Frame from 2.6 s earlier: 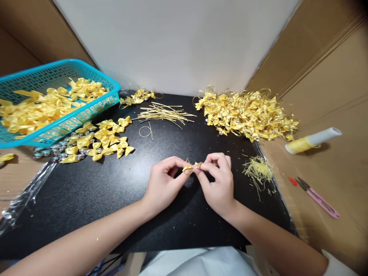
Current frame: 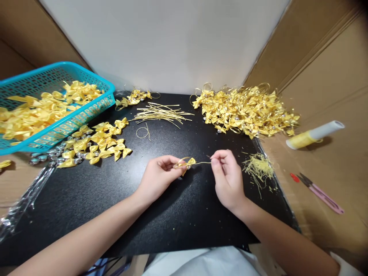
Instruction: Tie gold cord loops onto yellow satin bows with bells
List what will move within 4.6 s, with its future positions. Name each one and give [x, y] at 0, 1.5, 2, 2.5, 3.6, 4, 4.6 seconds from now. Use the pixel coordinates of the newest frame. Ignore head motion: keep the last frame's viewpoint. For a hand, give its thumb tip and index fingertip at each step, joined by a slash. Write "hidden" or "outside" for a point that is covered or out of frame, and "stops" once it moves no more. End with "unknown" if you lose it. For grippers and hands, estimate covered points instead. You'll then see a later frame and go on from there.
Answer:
thin gold cord: [200, 163] [181, 150] [180, 151] [181, 151] [183, 154] stops
right hand: [217, 158]/[214, 159] [197, 171]/[195, 175] stops

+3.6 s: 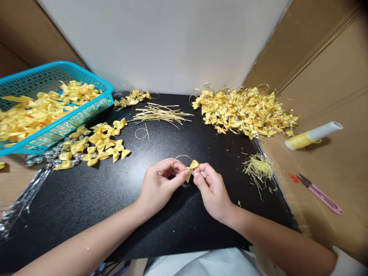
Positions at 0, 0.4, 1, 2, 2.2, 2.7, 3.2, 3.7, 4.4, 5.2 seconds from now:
thin gold cord: [183, 156] [184, 156] [184, 155] [190, 162] [192, 164] [188, 162] [202, 164] [201, 167] [198, 167] [197, 158]
left hand: [189, 172]/[186, 175] [190, 174]/[185, 175] [192, 174]/[184, 173] [189, 174]/[178, 171] [190, 176]/[179, 174] [191, 174]/[178, 171] [192, 176]/[180, 172] [191, 177]/[182, 174] [194, 177]/[194, 178] [195, 147]/[188, 163]
right hand: [195, 174]/[195, 180] [195, 174]/[194, 179] [195, 172]/[195, 178] [194, 171]/[191, 170] [194, 170]/[192, 173] [194, 170]/[192, 170] [216, 154]/[213, 159] [219, 154]/[218, 158] [214, 158]/[212, 161] [203, 158]/[202, 162]

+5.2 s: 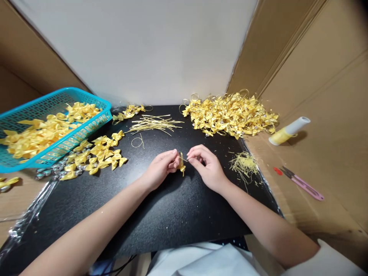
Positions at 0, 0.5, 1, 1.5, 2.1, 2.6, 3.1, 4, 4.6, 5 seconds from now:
yellow satin bow with bell: [182, 165] [184, 165] [184, 170] [182, 171] stops
left hand: [181, 149]/[177, 164] [185, 164]/[186, 156] [185, 164]/[186, 167] [185, 166]/[186, 170] [183, 164]/[185, 167] [182, 163]/[179, 163] [180, 163]/[180, 166] [183, 163]/[181, 167] [183, 159]/[182, 160] [182, 163]/[183, 163]
right hand: [189, 159]/[188, 162] [188, 163]/[186, 168] [186, 163]/[183, 158] [185, 166]/[188, 167] [186, 164]/[185, 165] [186, 162]/[187, 166] stops

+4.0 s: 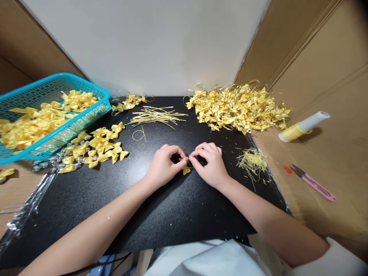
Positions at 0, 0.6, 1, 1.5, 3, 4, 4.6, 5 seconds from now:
yellow satin bow with bell: [186, 169] [184, 165] [184, 167] [184, 161] [184, 162] [187, 163] stops
left hand: [187, 158]/[185, 162] [188, 154]/[186, 155] [187, 158]/[187, 158] [188, 152]/[185, 150] [181, 151]/[177, 152] [186, 156]/[187, 159] [185, 158]/[184, 162] [185, 159]/[183, 164]

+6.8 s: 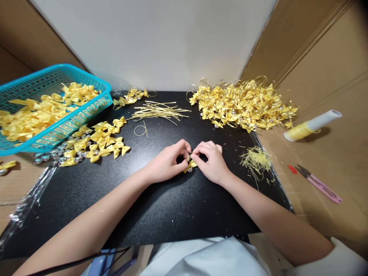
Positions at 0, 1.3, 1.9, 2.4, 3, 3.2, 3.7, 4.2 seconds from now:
thin gold cord: [190, 157] [189, 153] [190, 153] [191, 150] [194, 150] stops
left hand: [188, 162]/[191, 157] [188, 155]/[189, 154] [187, 158]/[185, 163] [192, 158]/[191, 152] [189, 157]/[190, 152] [188, 157]/[190, 152] [193, 158]/[193, 151] [194, 158]/[192, 148]
right hand: [192, 154]/[193, 160] [192, 152]/[192, 156] [196, 147]/[196, 153] [194, 148]/[193, 153] [202, 141]/[202, 146] stops

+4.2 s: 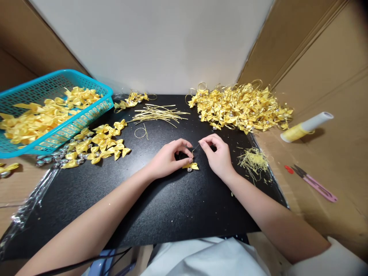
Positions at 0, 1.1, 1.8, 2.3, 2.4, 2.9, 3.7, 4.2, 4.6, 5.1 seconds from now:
thin gold cord: [194, 150] [195, 150] [189, 158] [189, 157] [189, 157] [188, 157] [190, 161] [190, 160] stops
left hand: [193, 159]/[191, 149] [191, 161]/[190, 152] [190, 162]/[185, 158] [189, 159]/[188, 163] [189, 159]/[188, 166] [188, 161]/[191, 167] [180, 168]/[190, 163] [184, 171]/[193, 169] stops
right hand: [201, 141]/[201, 147] [204, 140]/[203, 145] [191, 160]/[192, 162] [191, 159]/[193, 163] [191, 159]/[193, 163] [192, 158]/[194, 161] [193, 158]/[194, 161] [193, 157]/[195, 162] [195, 155]/[196, 159] [196, 154]/[196, 156]

